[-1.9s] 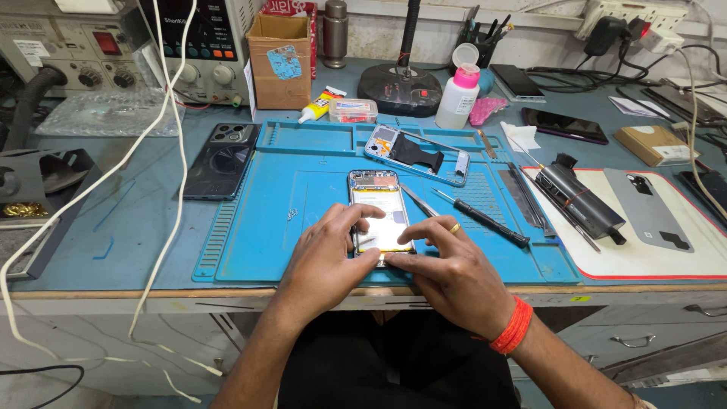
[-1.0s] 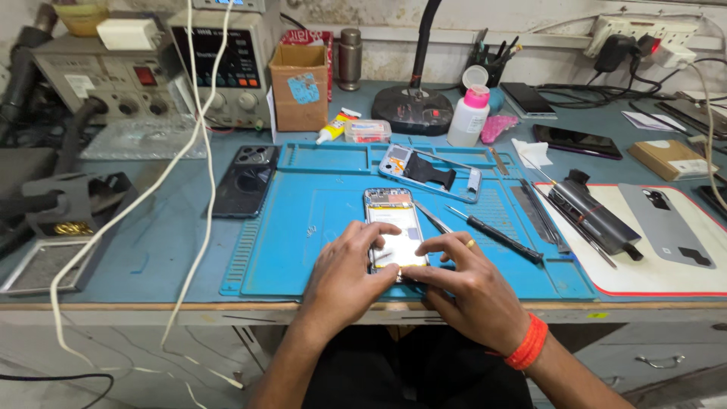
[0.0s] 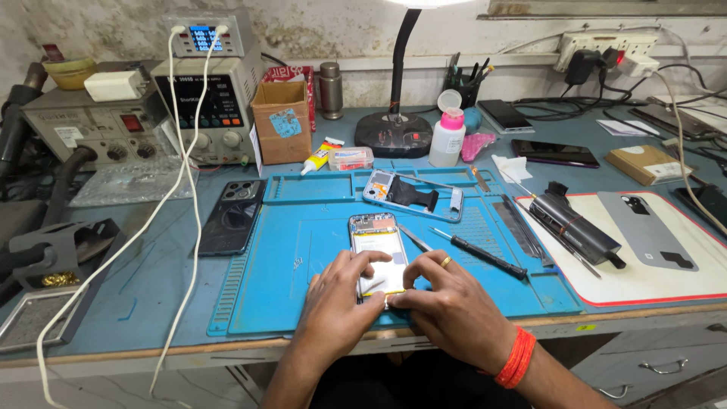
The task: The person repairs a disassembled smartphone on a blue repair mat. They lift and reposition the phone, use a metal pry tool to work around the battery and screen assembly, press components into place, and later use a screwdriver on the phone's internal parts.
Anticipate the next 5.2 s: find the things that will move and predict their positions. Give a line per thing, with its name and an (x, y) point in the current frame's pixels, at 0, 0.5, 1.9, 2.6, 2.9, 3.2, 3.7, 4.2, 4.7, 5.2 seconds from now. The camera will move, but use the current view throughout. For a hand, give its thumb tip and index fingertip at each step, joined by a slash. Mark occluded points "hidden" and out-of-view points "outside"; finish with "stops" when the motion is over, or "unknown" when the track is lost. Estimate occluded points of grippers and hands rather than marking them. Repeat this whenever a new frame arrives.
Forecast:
left hand: (381, 299)/(387, 261) (382, 303)/(385, 261) (379, 306)/(382, 289) (390, 318)/(392, 293) (386, 307)/(390, 281) (382, 303)/(386, 278) (384, 304)/(386, 273) stops
right hand: (416, 316)/(394, 302) (417, 321)/(393, 306) (420, 338)/(395, 314) (423, 339)/(395, 317) (419, 331)/(393, 309) (412, 325)/(388, 304) (425, 321)/(401, 304) (421, 330)/(395, 311) stops

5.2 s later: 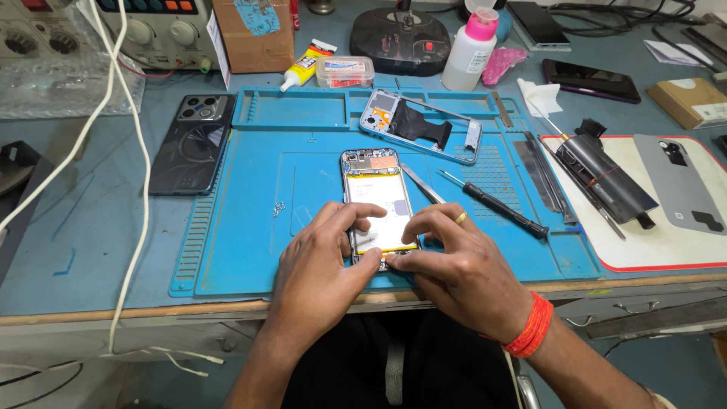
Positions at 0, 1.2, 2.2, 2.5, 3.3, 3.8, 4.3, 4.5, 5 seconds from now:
left hand: (376, 255)/(381, 214) (374, 245)/(383, 203) (382, 248)/(384, 203) (377, 247)/(384, 201) (379, 255)/(371, 187) stops
right hand: (415, 277)/(392, 260) (417, 272)/(384, 256) (421, 267)/(396, 258) (417, 268)/(399, 257) (414, 274)/(393, 258) (426, 256)/(408, 238) (433, 197)/(406, 162) (420, 182)/(390, 157) (424, 176)/(394, 170)

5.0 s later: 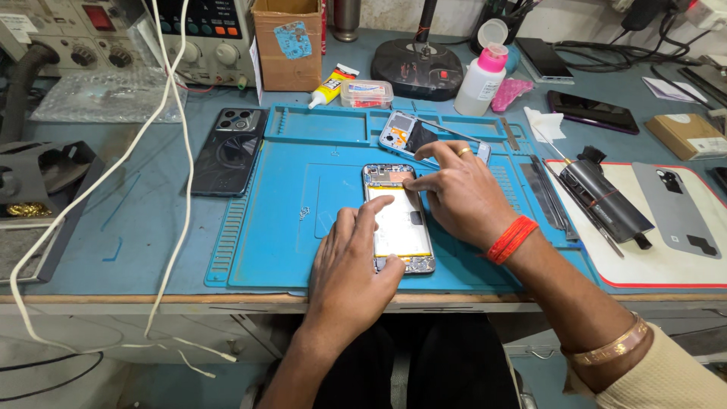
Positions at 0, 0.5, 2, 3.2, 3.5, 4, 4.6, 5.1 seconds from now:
metal tweezers: hidden hidden (446, 205) (484, 213) (478, 217) (473, 219) (481, 213) (490, 214)
left hand: (393, 258)/(386, 197) (389, 253)/(384, 195) (389, 250)/(381, 199) (402, 250)/(399, 244) (410, 246)/(408, 243) (401, 246)/(399, 241) (399, 252)/(398, 249) (400, 259)/(399, 252)
right hand: (434, 193)/(406, 186) (443, 189)/(407, 179) (451, 216)/(463, 214) (463, 231)/(467, 210) (457, 237)/(462, 215) (448, 238)/(453, 220) (455, 227)/(463, 213) (463, 225)/(474, 208)

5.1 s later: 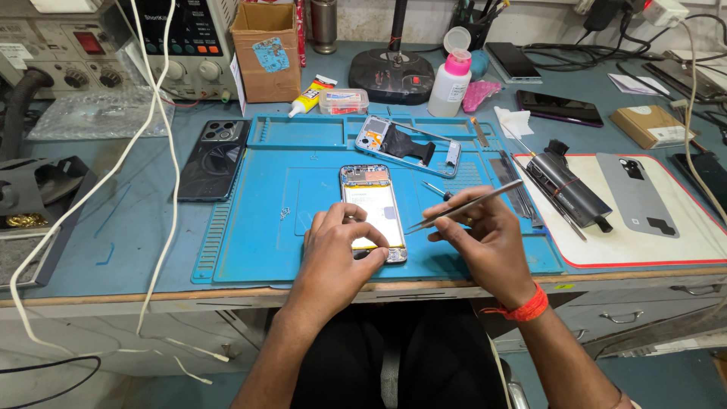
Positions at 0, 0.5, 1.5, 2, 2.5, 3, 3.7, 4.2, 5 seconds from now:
metal tweezers: (463, 207) (448, 222) (442, 224) (442, 225) (443, 225) (443, 225) (441, 226) (442, 226) (453, 222)
left hand: (383, 256)/(383, 249) (385, 257)/(384, 248) (378, 246)/(379, 218) stops
right hand: (441, 220)/(451, 204) (423, 242)/(433, 222) (421, 243)/(430, 224) (421, 244)/(431, 226) (422, 245)/(433, 224) (422, 244)/(433, 223) (420, 245)/(433, 224) (420, 245)/(433, 223) (425, 240)/(436, 221)

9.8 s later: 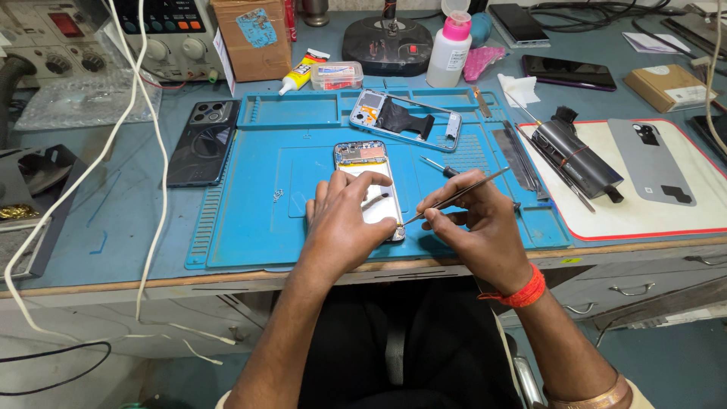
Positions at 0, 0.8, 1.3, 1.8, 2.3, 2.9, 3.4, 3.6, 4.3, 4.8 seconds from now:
left hand: (392, 228)/(386, 186) (393, 228)/(390, 183) (391, 228)/(389, 183) (393, 228)/(388, 183) (392, 227)/(387, 182) (386, 220)/(383, 199) (388, 220)/(385, 198) (390, 222)/(386, 198) (396, 230)/(389, 197) (411, 244)/(382, 180)

